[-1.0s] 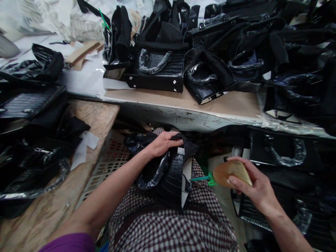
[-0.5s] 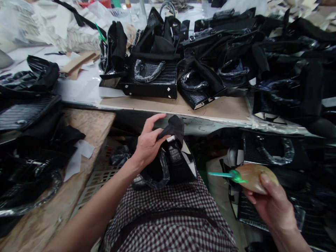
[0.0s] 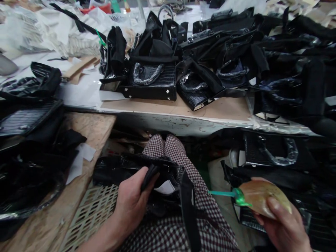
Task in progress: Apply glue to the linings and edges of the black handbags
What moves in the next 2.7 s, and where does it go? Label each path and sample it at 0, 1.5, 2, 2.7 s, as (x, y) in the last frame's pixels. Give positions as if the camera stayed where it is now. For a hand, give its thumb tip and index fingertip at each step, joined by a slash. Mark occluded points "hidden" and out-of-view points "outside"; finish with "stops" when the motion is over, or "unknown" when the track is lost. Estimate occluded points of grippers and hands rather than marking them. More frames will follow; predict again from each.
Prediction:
amber glue bottle with green nozzle: (261, 197) (224, 193) (225, 197) (224, 194)
black croc-pattern handbag: (150, 183) (141, 190) stops
left hand: (153, 175)/(153, 183) (137, 185)/(140, 189) stops
right hand: (268, 195)/(257, 181) (222, 198)/(225, 179) (223, 203)/(225, 184) (223, 198)/(226, 180)

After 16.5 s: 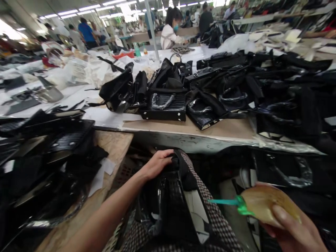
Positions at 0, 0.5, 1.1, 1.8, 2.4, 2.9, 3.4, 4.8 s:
amber glue bottle with green nozzle: hidden (262, 206) (254, 201) (257, 206) (268, 224) (274, 212) (253, 194) (246, 195)
black croc-pattern handbag: (173, 200) (176, 198) (176, 201) (177, 204) (178, 202) (183, 178) stops
left hand: (179, 160)/(179, 163) (187, 163)/(189, 164) (188, 166)/(191, 167) (191, 169)/(194, 169) (188, 164)/(190, 166) (189, 169)/(194, 174) (192, 159)/(195, 164) (196, 161)/(197, 166)

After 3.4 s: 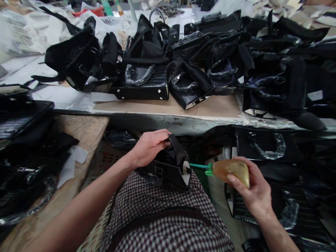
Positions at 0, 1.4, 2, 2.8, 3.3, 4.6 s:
amber glue bottle with green nozzle: (230, 172) (224, 172) (222, 175) (224, 177) (224, 178) (229, 185)
black croc-pattern handbag: (158, 162) (158, 164) (152, 168) (149, 173) (148, 175) (146, 180)
left hand: (169, 142)/(173, 148) (174, 143)/(176, 149) (166, 163)/(173, 168) (159, 175)/(168, 177) (158, 180)/(166, 181) (153, 194)/(162, 192)
right hand: (227, 174)/(235, 161) (220, 175)/(227, 162) (221, 174)/(224, 166) (222, 176)/(225, 167) (222, 178)/(226, 170) (229, 180)/(229, 175)

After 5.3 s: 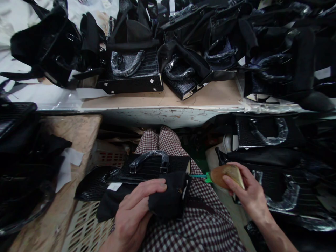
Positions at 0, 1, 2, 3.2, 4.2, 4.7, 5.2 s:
amber glue bottle with green nozzle: (226, 176) (228, 183) (231, 179) (263, 193) (220, 141) (209, 130) (234, 166)
black croc-pattern handbag: (144, 182) (145, 184) (142, 180) (133, 188) (146, 185) (150, 189) (138, 188)
left hand: (155, 202)/(165, 196) (158, 201)/(168, 196) (159, 189)/(169, 185) (94, 182)/(101, 160) (175, 186)/(184, 189) (160, 171)/(177, 174) (145, 139)/(150, 139)
right hand: (225, 175)/(229, 166) (226, 180)/(227, 172) (230, 178)/(234, 171) (292, 193)/(247, 170) (240, 135)/(208, 146) (228, 123)/(203, 125) (237, 170)/(233, 150)

